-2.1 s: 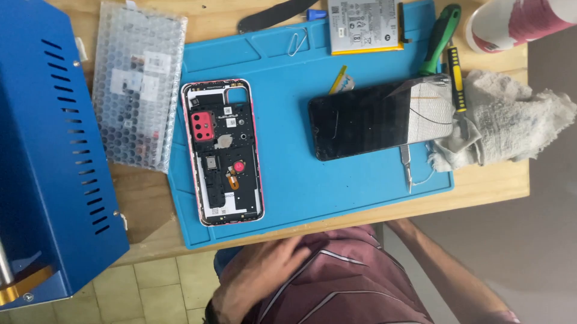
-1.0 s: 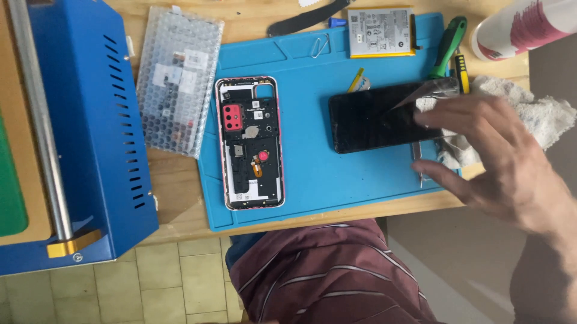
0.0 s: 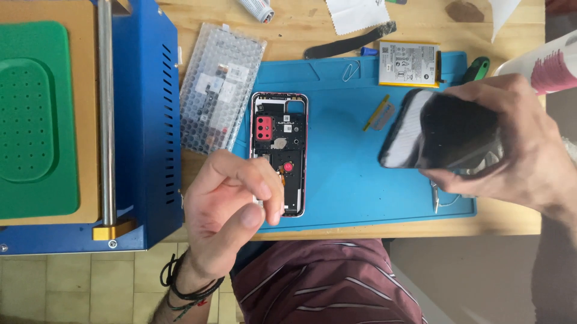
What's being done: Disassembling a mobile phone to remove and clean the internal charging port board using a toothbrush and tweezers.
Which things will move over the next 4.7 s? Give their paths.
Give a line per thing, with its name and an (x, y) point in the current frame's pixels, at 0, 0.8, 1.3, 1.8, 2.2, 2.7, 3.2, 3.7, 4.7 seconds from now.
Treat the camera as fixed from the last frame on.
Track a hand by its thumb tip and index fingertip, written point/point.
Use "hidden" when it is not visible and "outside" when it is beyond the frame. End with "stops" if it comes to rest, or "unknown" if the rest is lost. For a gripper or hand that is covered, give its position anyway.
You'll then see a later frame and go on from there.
black phone body with exposed circuitry: (444, 131) (389, 84) (380, 100) (371, 110) (352, 103) (344, 100) (415, 83) (392, 138) (384, 144)
small blue charging port board: hidden (416, 157) (425, 156) (416, 166) (408, 147) (411, 128) (480, 33) (395, 83) (385, 87)
left hand: (255, 209)/(261, 195) (374, 96)/(348, 4) (385, 173)/(420, 83) (403, 126)/(415, 92) (372, 84)/(389, 79) (362, 76)/(385, 60) (422, 152)/(385, 34) (378, 88)/(382, 84) (365, 83)/(368, 96)
right hand: (427, 172)/(448, 97) (442, 53)/(366, 50) (429, 60)/(365, 100) (456, 57)/(366, 86) (454, 58)/(354, 85) (443, 68)/(365, 83) (446, 62)/(436, 58) (388, 103)/(400, 79) (376, 108)/(380, 85)

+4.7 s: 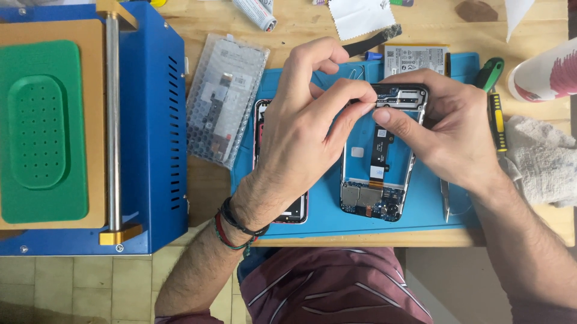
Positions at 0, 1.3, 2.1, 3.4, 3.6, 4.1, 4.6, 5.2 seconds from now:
black phone body with exposed circuitry: (384, 151) (386, 137) (374, 221) (395, 178) stops
green-handled screwdriver: (487, 76) (487, 76) (487, 76) (569, 132) (548, 160) (557, 144) (552, 149) (556, 135)
small blue charging port board: (386, 93) (397, 75) (424, 184) (450, 173) stops
left hand: (360, 90)/(363, 103) (380, 112)/(395, 65) (396, 185)/(415, 180) (402, 223)/(442, 165) (406, 223)/(447, 164) (412, 220)/(439, 167) stops
right hand: (376, 115)/(380, 90) (407, 86)/(400, 77) (437, 184)/(445, 183) outside/(549, 136) outside/(541, 147) (546, 158)/(506, 181) (556, 170)/(513, 174) (574, 160)/(564, 137)

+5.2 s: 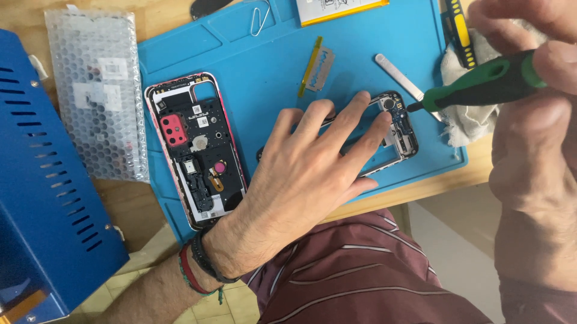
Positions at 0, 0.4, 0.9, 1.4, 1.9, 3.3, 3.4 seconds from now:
green-handled screwdriver: (478, 86) (482, 91) (488, 97) (487, 70) (492, 78) (490, 78) (478, 82)
right hand: (549, 77)/(536, 42) (507, 108)/(537, 76) (552, 119)/(531, 81) (555, 63)/outside (569, 92)/(544, 12) (504, 85)/(514, 54) (546, 76)/(534, 13)

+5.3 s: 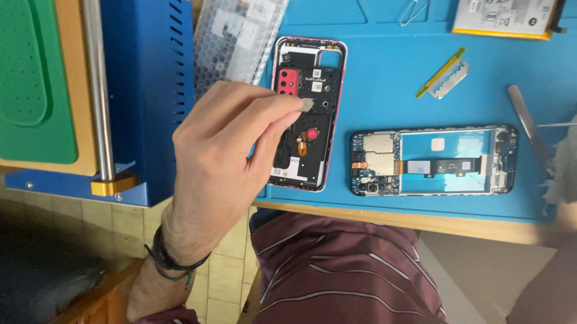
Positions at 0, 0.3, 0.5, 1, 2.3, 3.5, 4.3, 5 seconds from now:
left hand: (299, 106)/(303, 105) (287, 122)/(297, 126) (285, 121)/(302, 121) (341, 127)/(340, 115) (468, 209)/(520, 150) (465, 197)/(522, 144) (454, 206)/(505, 146) (459, 206)/(485, 153)

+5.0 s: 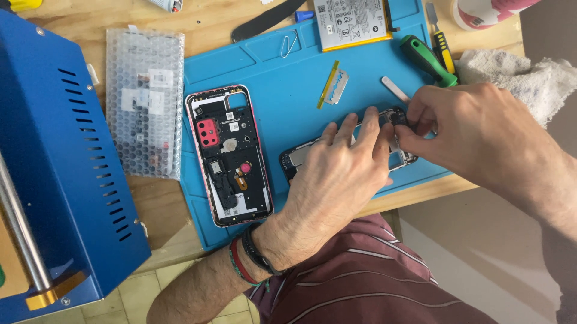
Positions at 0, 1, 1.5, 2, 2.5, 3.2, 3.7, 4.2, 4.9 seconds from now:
small blue charging port board: (401, 126) (382, 129) (392, 126) (404, 119) (410, 117) (403, 110) (424, 100) (446, 94) (464, 84)
left hand: (384, 182)/(379, 134) (365, 149)/(374, 127) (380, 176)/(381, 110) (387, 182)/(379, 127) (390, 185)/(384, 123) (388, 183)/(370, 126) (402, 108)/(392, 110) (404, 100)/(402, 113) (394, 105)/(402, 92)
right hand: (399, 131)/(417, 123) (416, 125)/(441, 143) (408, 125)/(423, 132) (415, 121)/(413, 109) (416, 127)/(419, 105) (414, 114)/(426, 90) (424, 105)/(429, 93) (422, 104)/(424, 97) (440, 94)/(446, 90)

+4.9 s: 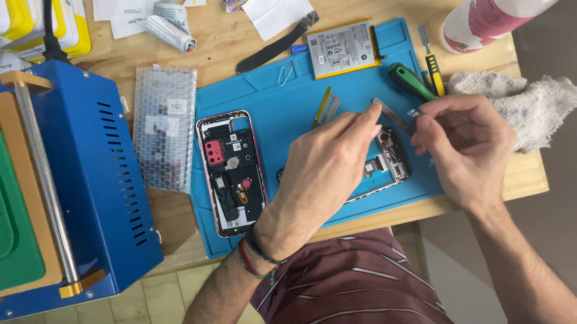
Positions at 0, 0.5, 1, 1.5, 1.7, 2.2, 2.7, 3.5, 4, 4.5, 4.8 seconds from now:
black phone body with exposed circuitry: (347, 169) (344, 171) (353, 179) (265, 201) (236, 189) (242, 170) (237, 168) (241, 179) stops
small blue charging port board: (414, 116) (419, 117) (423, 117) (430, 121) (431, 121) (428, 124) (413, 125) (265, 57) (285, 84) (290, 91) (287, 93)
left hand: (369, 131)/(373, 120) (363, 204)/(352, 141) (347, 182)/(350, 167) (279, 226)/(271, 204) (244, 225)/(232, 213) (227, 200)/(229, 185) (226, 221)/(259, 189) (233, 65)/(233, 55) (258, 88)/(252, 74) (253, 86)/(246, 72) (246, 80)/(242, 71)
right hand: (417, 119)/(423, 116) (423, 116)/(432, 118) (428, 117)/(440, 117) (436, 118)/(443, 121) (436, 118)/(442, 124) (437, 123)/(445, 123) (423, 125)/(437, 126) (293, 71)/(298, 47) (300, 98)/(304, 84) (314, 108)/(321, 87) (316, 107)/(324, 88)

